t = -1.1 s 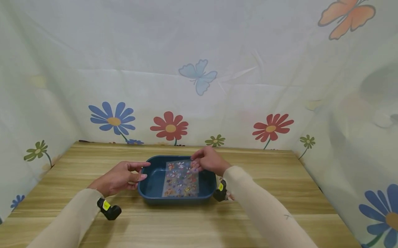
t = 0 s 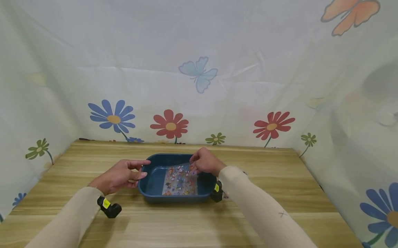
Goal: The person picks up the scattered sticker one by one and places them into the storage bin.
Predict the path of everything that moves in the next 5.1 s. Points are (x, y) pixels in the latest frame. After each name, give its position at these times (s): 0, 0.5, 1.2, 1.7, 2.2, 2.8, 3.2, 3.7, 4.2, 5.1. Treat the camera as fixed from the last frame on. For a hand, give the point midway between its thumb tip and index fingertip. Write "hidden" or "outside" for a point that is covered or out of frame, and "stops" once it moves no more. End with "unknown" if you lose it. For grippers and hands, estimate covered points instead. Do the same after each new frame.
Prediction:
right hand: (189, 163) (188, 165) (194, 167) (194, 164) (193, 158) (203, 154) (214, 156) (229, 159) (237, 166) (237, 170)

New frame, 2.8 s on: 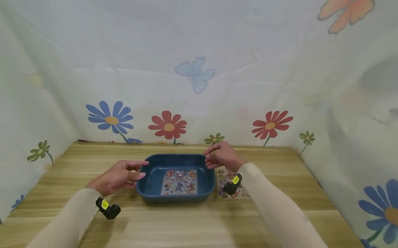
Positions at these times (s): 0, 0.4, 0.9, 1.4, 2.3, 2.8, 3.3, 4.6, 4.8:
right hand: (201, 154) (212, 155) (227, 159) (235, 166) (236, 169) (235, 168) (235, 167) (239, 163) (239, 161)

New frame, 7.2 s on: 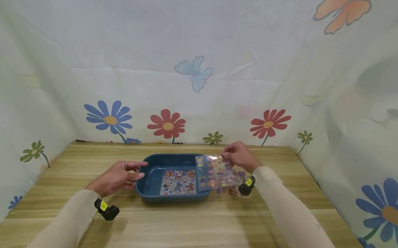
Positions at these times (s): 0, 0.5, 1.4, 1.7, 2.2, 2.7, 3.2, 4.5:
clear sticker sheet with pink and yellow cartoons: (215, 172) (209, 172) (198, 173) (194, 173) (189, 174) (185, 175) (181, 178) (179, 180)
right hand: (218, 155) (213, 155) (203, 155) (201, 155) (197, 156) (192, 156) (189, 159) (187, 164)

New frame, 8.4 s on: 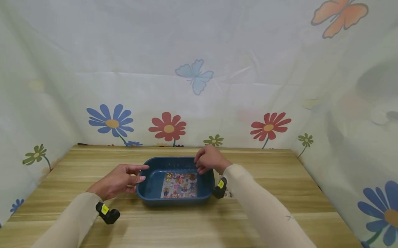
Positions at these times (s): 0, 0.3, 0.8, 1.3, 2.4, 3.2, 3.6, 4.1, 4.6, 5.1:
right hand: (192, 162) (194, 160) (200, 160) (209, 161) (233, 170) (238, 171) (238, 170) (237, 170) (235, 166) (238, 165)

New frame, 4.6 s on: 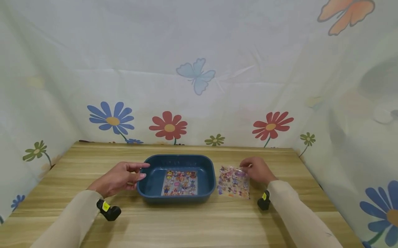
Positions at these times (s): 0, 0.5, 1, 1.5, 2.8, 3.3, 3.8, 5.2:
clear sticker sheet with small multicolored cartoons: (234, 180) (235, 180) (236, 177) (237, 176) (232, 172) (223, 172) (216, 171) (196, 172)
right hand: (236, 166) (239, 165) (239, 163) (239, 161) (231, 157) (223, 156) (218, 155) (201, 156)

